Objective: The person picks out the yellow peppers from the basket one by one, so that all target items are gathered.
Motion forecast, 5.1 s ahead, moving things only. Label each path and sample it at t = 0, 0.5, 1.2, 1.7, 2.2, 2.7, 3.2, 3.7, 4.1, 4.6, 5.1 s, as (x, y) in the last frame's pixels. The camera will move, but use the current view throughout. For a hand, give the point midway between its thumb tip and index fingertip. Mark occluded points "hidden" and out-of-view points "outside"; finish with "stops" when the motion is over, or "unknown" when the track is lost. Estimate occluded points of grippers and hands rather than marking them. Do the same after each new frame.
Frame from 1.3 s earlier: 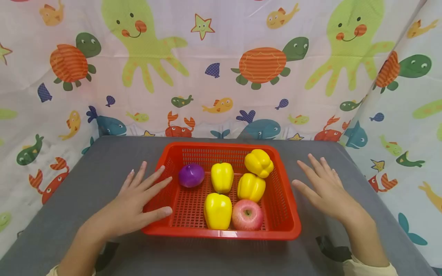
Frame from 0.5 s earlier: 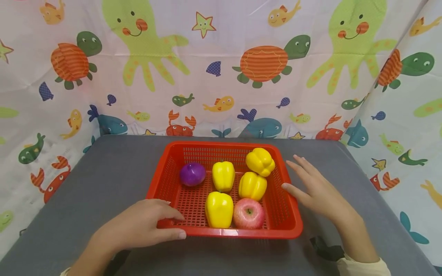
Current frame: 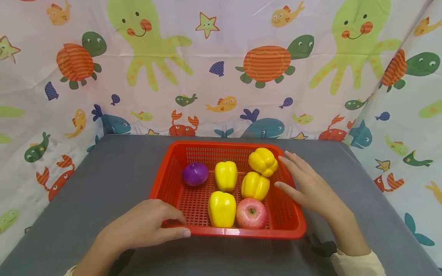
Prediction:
yellow bell pepper: (263, 162) (263, 162) (260, 160) (262, 160) (268, 165) (266, 179) (269, 169) (271, 167) (272, 168) (276, 163) (286, 158)
right hand: (278, 172) (267, 168) (260, 162) (262, 159) (266, 161) (263, 179) (268, 175) (272, 173) (274, 173) (280, 168) (289, 164)

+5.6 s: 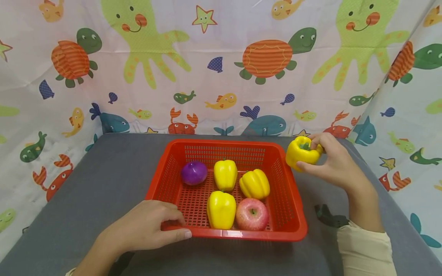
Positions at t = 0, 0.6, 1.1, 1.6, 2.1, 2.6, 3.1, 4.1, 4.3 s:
yellow bell pepper: (303, 153) (309, 153) (306, 155) (303, 160) (300, 164) stops
right hand: (305, 158) (310, 158) (306, 160) (303, 165) (300, 168) (299, 170) (299, 163) (257, 185) (258, 188)

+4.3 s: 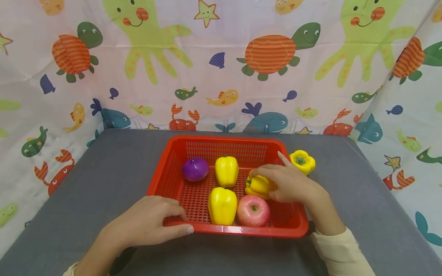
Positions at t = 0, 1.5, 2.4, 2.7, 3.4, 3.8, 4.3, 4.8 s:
yellow bell pepper: (260, 185) (260, 182) (263, 172) (265, 170) (275, 161) (280, 157) (288, 152) (296, 149)
right hand: (260, 185) (260, 189) (267, 175) (269, 173) (279, 165) (283, 156) (287, 152) (294, 151)

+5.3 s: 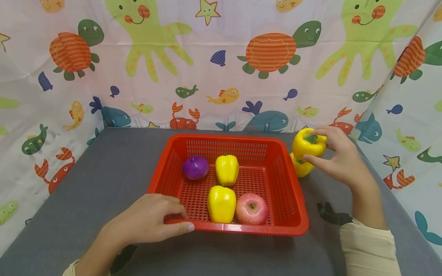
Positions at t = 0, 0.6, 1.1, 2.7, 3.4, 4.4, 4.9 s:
yellow bell pepper: (309, 145) (326, 145) (335, 146) (329, 169) stops
right hand: (308, 147) (324, 145) (332, 147) (326, 168) (329, 167) (311, 153) (273, 153)

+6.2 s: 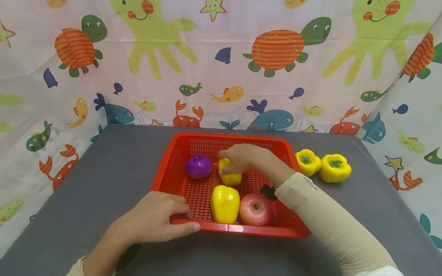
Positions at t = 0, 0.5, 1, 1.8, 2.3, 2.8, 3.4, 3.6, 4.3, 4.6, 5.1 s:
yellow bell pepper: (230, 171) (234, 173) (234, 173) (235, 174) (236, 175) (235, 174) (234, 172) (236, 172) (244, 176) (247, 179) (254, 181)
right hand: (222, 166) (225, 174) (223, 174) (224, 175) (227, 179) (228, 175) (228, 173) (229, 174) (235, 176) (239, 179) (246, 182)

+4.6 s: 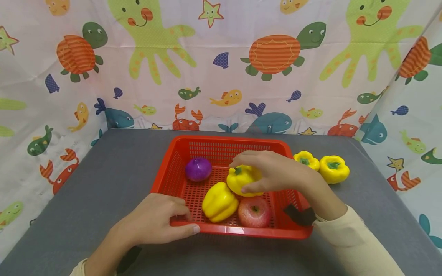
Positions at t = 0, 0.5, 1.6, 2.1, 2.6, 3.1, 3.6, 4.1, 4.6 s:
yellow bell pepper: (244, 180) (251, 182) (281, 182) (298, 183) (317, 184) (329, 180) (325, 184) (317, 189) (313, 190)
right hand: (238, 180) (244, 184) (277, 187) (299, 189) (320, 190) (330, 186) (325, 187) (317, 193) (311, 194)

